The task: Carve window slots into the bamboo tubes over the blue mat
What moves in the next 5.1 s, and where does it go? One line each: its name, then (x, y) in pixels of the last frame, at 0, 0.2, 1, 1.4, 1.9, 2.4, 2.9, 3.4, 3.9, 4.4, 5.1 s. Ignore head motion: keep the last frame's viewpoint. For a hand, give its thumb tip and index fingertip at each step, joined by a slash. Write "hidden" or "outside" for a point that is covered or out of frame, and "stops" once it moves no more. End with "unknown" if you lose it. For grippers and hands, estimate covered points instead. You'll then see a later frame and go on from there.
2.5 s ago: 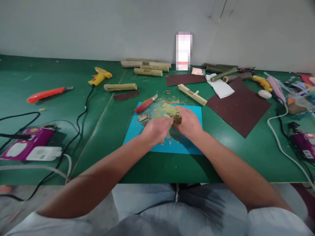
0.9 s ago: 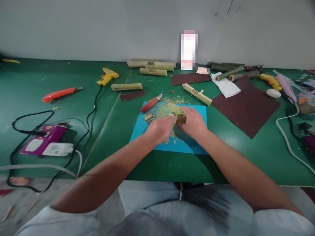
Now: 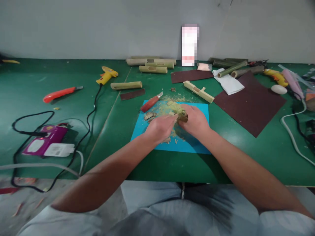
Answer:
small folded sandpaper piece: hidden hidden hidden hidden (160, 109) (164, 107) (165, 107) (160, 111) (165, 116) (166, 116) hidden
left hand: (175, 118)/(178, 116) (175, 118)/(176, 117) (174, 117)/(177, 114) (174, 117)/(177, 114) (163, 107)/(168, 105) (162, 106)/(166, 109) (162, 106)/(166, 107) (165, 109)/(169, 109) (170, 114)/(174, 112) (171, 114)/(174, 113) (174, 118)/(177, 117)
right hand: (182, 118)/(179, 108) (182, 119)/(179, 107) (181, 119)/(178, 108) (182, 119)/(179, 107) (185, 113)/(187, 100) (204, 103)/(199, 92) (202, 104)/(200, 93) (187, 116)/(187, 109) (185, 123)/(189, 119) (184, 124)/(185, 121) (181, 124)/(183, 123)

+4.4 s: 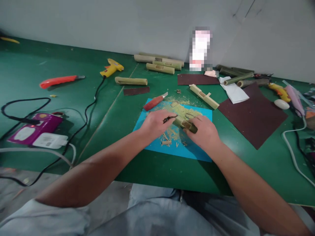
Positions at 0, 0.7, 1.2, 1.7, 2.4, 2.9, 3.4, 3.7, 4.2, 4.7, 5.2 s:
left hand: (174, 118)/(177, 116) (177, 121)/(179, 120) (176, 121)/(178, 120) (177, 121)/(180, 121) (177, 121)/(179, 120) (175, 122)/(177, 121) (175, 120)/(176, 119) (174, 118)/(177, 117) (175, 119)/(177, 118) (177, 120)/(178, 122) (176, 122)/(178, 122)

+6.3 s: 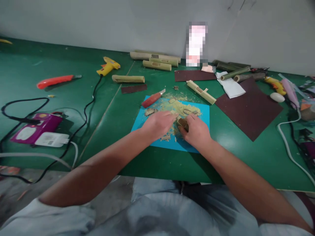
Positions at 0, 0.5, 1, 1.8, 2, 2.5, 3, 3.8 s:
small folded sandpaper piece: hidden hidden (167, 116) (167, 114) (166, 113) (165, 114) (165, 112) (169, 103)
left hand: (175, 118)/(177, 115) (176, 119)/(180, 118) (171, 113)/(175, 111) (171, 112)/(174, 110) (171, 112)/(174, 111) (170, 113)/(174, 111) (169, 111)/(173, 109) (169, 102)/(173, 102)
right hand: (181, 125)/(183, 124) (181, 125)/(183, 124) (181, 125)/(184, 124) (183, 124)/(185, 123) (184, 124)/(185, 123) (184, 122)/(185, 115) (196, 111)/(192, 104) (197, 114)/(191, 103)

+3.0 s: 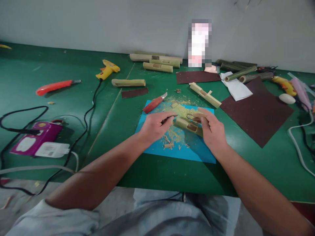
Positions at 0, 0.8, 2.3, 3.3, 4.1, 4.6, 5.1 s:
green bamboo tube with slot: (189, 127) (187, 126) (185, 125) (187, 125) (185, 123) (182, 122) (186, 124)
small folded sandpaper piece: (168, 119) (173, 109) (169, 120) (169, 121) (171, 119) (172, 117) hidden
left hand: (172, 118)/(177, 115) (172, 109)/(176, 107) (174, 119)/(179, 116) (175, 120)/(179, 117) (180, 123)/(183, 119) (177, 121)/(180, 118) (179, 122)/(183, 118)
right hand: (201, 118)/(196, 110) (202, 120)/(196, 109) (186, 128)/(188, 127) (191, 129)/(192, 128) (186, 128)/(189, 129) stops

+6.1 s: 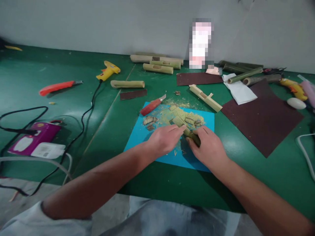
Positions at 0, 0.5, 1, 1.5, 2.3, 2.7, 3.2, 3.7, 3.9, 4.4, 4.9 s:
left hand: (177, 129)/(183, 123) (177, 128)/(183, 122) (177, 132)/(183, 126) (177, 121)/(179, 118) (182, 132)/(187, 129) (181, 131)/(185, 128) (181, 129)/(185, 125) (179, 127)/(183, 124) (181, 132)/(186, 128) unknown

